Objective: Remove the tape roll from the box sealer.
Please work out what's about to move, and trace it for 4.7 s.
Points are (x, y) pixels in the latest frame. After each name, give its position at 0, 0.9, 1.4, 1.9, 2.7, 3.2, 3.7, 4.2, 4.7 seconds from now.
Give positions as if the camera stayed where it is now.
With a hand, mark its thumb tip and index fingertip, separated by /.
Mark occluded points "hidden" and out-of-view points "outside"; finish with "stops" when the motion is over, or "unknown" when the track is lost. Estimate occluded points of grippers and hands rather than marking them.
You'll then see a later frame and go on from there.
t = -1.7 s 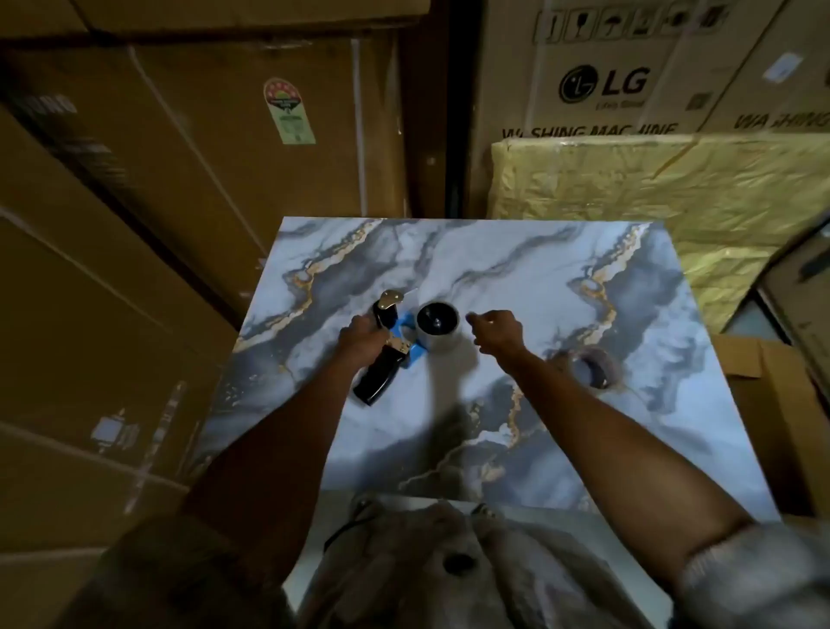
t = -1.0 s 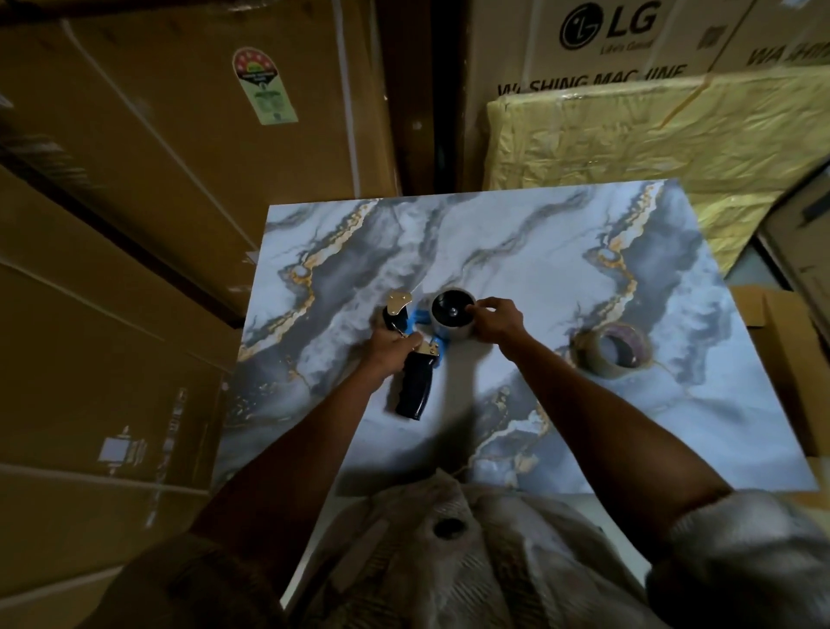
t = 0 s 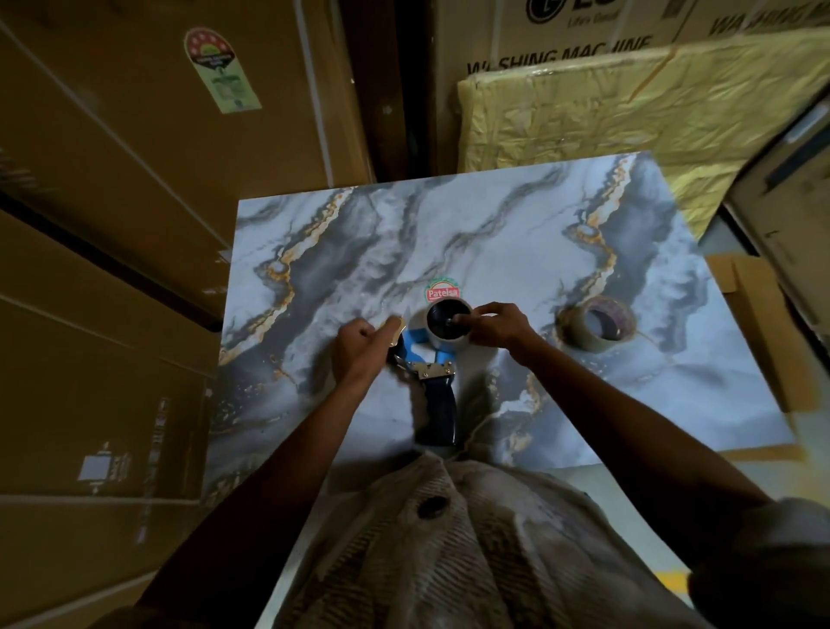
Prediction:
blue and black tape dispenser: (432, 363) (433, 379) (434, 389) (436, 391) (436, 390) (434, 390) (438, 388) stops
thin whitish clear tape roll: (449, 323) (448, 331) (441, 341) stops
left hand: (396, 319)/(379, 346) (438, 322)/(428, 325) (438, 339)/(420, 346) (438, 338)/(412, 328) (435, 335)/(410, 324) (433, 338)/(418, 328) (429, 342)/(419, 344) stops
right hand: (455, 321)/(469, 323) (459, 335)/(465, 322) (462, 338)/(464, 334) (462, 333)/(463, 337) (457, 342)/(468, 346) (458, 345)/(467, 338) (460, 343)/(455, 345) (459, 344)/(451, 338) (459, 343)/(467, 349)

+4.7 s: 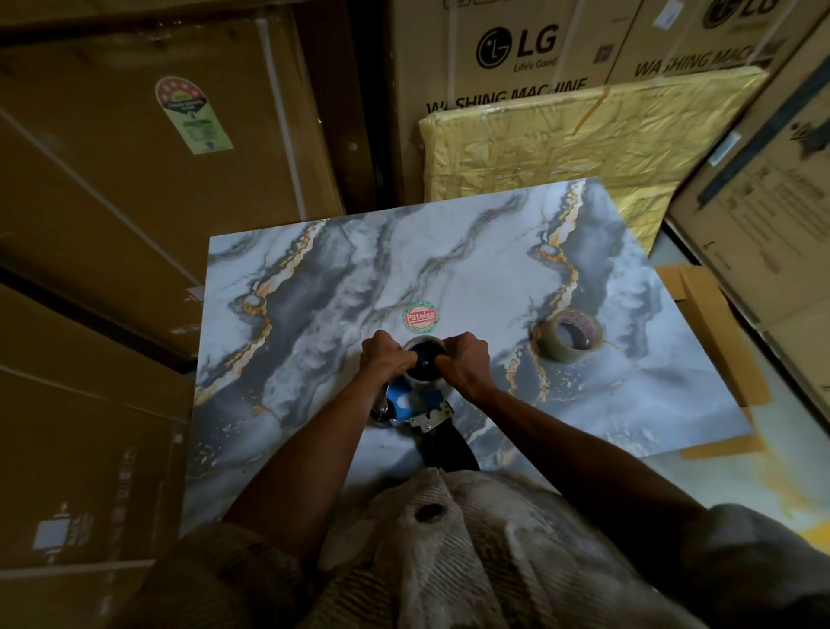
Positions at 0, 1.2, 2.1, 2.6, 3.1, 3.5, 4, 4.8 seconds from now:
left hand: (411, 364)/(399, 363) (415, 358)/(407, 356) (424, 363)/(412, 346) (420, 383)/(422, 358) (415, 387)/(407, 364) stops
right hand: (441, 363)/(449, 368) (439, 355)/(450, 349) (427, 355)/(446, 341) (415, 379)/(445, 342) (422, 383)/(447, 341) (425, 390)/(448, 346) (426, 386)/(454, 343) (424, 380)/(458, 347)

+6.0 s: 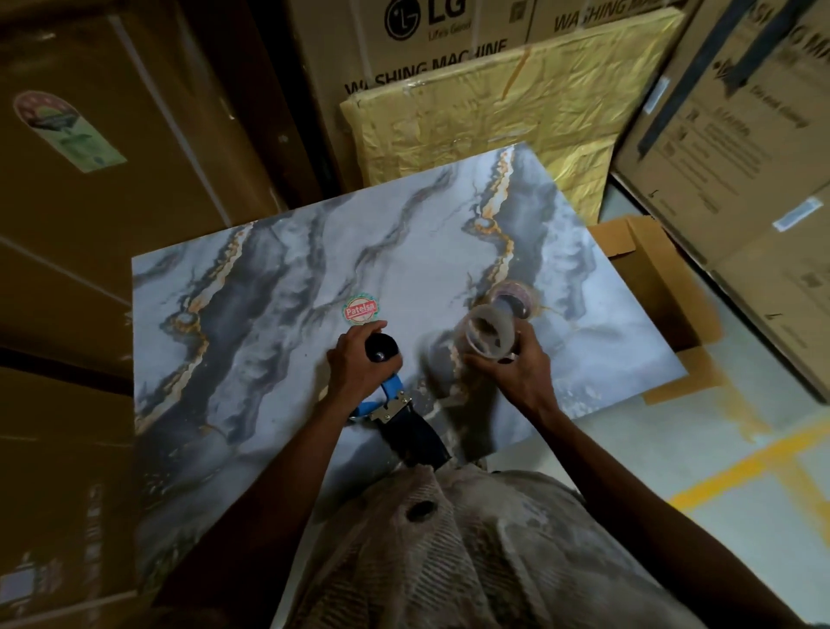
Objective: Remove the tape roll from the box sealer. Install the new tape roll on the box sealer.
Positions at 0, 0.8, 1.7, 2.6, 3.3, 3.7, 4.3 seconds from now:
blue and black tape dispenser: (386, 402) (403, 401) (394, 401) (337, 393) (260, 269) (266, 270) (293, 259)
thin whitish clear tape roll: (489, 332) (589, 345) (582, 346) stops
left hand: (401, 360)/(387, 328) (402, 361)/(388, 327) (374, 353)/(362, 325) (305, 373)/(299, 353) (233, 270)/(279, 267) (262, 250)/(303, 262) (289, 248)/(316, 259)
right hand: (468, 360)/(499, 325) (563, 358)/(604, 342) (425, 404)/(429, 413) (361, 414)/(373, 424) (305, 312)/(319, 319) (313, 311)/(330, 323) (330, 306)/(341, 313)

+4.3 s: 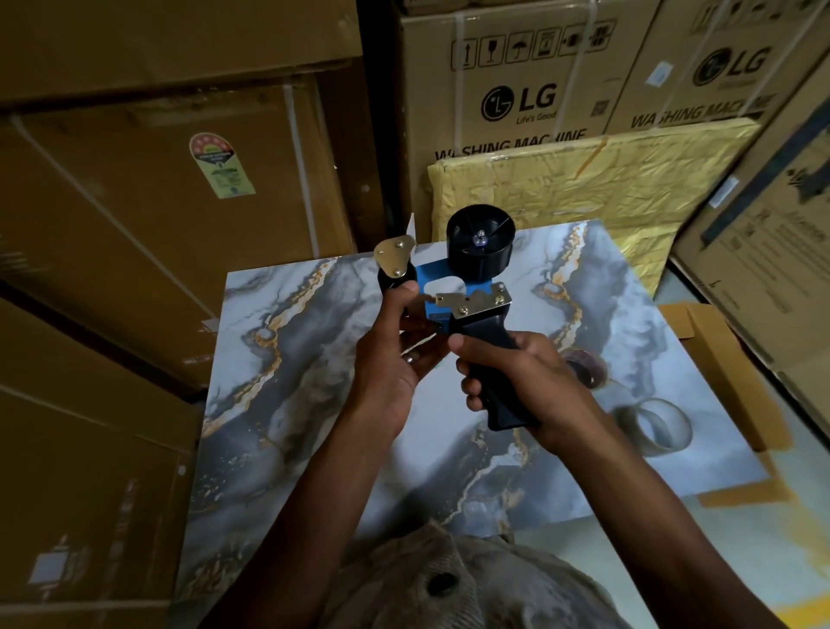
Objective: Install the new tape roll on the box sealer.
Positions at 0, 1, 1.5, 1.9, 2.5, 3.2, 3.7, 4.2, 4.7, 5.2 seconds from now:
blue and black tape dispenser: (467, 301) (483, 303) (483, 310) (453, 362) (447, 379) (468, 427) stops
thick tan clear tape roll: (584, 370) (584, 370) (584, 370) (584, 370) (584, 370) (571, 376) (499, 358) (451, 356) (452, 351) (448, 366)
left hand: (418, 289)/(437, 301) (431, 318)/(454, 325) (392, 324)/(410, 337) (380, 360)/(391, 366) (391, 378)/(396, 382) (409, 374)/(419, 376) (447, 341)/(446, 321) (443, 328)/(452, 335) (451, 336)/(443, 333) (435, 328)/(470, 369)
right hand: (450, 345)/(453, 353) (452, 348)/(452, 366) (445, 353)/(448, 369) (442, 394)/(446, 403) (437, 413)/(444, 423) (560, 412)/(573, 395) (514, 339)/(509, 360) (463, 347)/(452, 352) (463, 336)/(462, 367) (451, 368)/(440, 376)

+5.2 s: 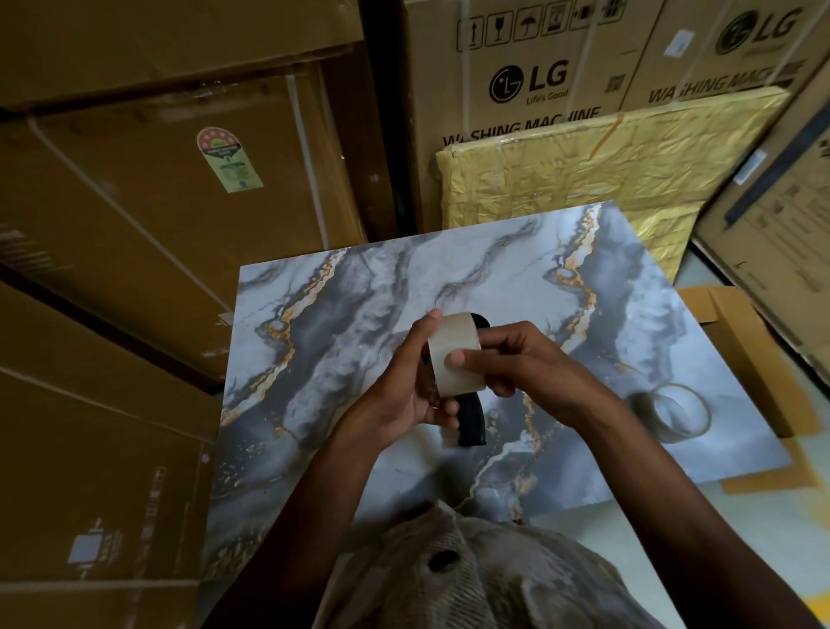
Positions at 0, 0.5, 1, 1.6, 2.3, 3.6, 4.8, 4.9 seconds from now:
thick tan clear tape roll: (455, 353) (457, 353) (456, 364) (446, 352) (456, 358) (464, 389) stops
left hand: (441, 315)/(477, 355) (461, 329)/(472, 329) (455, 330)/(457, 321) (426, 317)/(466, 341) (434, 324)/(458, 335) (449, 366)/(449, 365) (426, 369)/(437, 370) (425, 367)/(437, 368)
right hand: (457, 354)/(447, 362) (461, 316)/(450, 341) (459, 340)/(454, 357) (454, 352)/(446, 356) (453, 341)/(451, 359) (470, 383)/(470, 394) (461, 370)/(451, 360) (463, 375)/(450, 365)

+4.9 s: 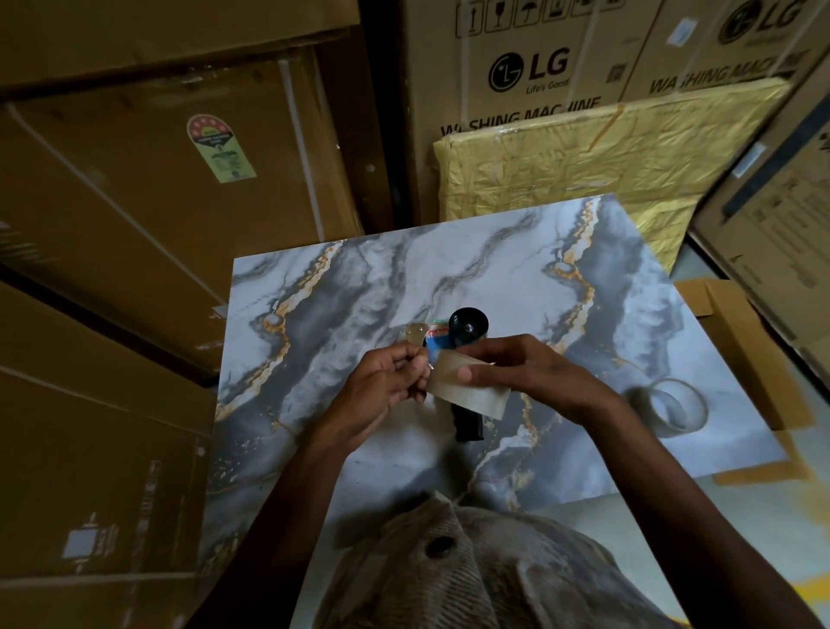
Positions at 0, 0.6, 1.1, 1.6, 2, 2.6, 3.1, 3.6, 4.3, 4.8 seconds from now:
blue and black tape dispenser: (447, 342) (447, 342) (447, 342) (463, 359) stops
thick tan clear tape roll: (469, 384) (466, 364) (470, 307) (463, 312) (468, 315) (467, 317) stops
left hand: (424, 364)/(436, 364) (409, 349)/(417, 344) (418, 325)/(423, 321) (452, 330)/(447, 304) (446, 342)/(450, 296) (447, 352)/(442, 303) (453, 358)/(442, 301) (451, 359)/(443, 298) (451, 353)/(445, 303) (451, 355)/(446, 310)
right hand: (462, 373)/(450, 362) (469, 384)/(455, 332) (465, 334)/(466, 272) (461, 343)/(460, 276) (473, 333)/(488, 291) (471, 333)/(486, 296) (472, 334)/(485, 302) (477, 334)/(488, 303) (473, 335)/(486, 304) (473, 341)/(486, 309)

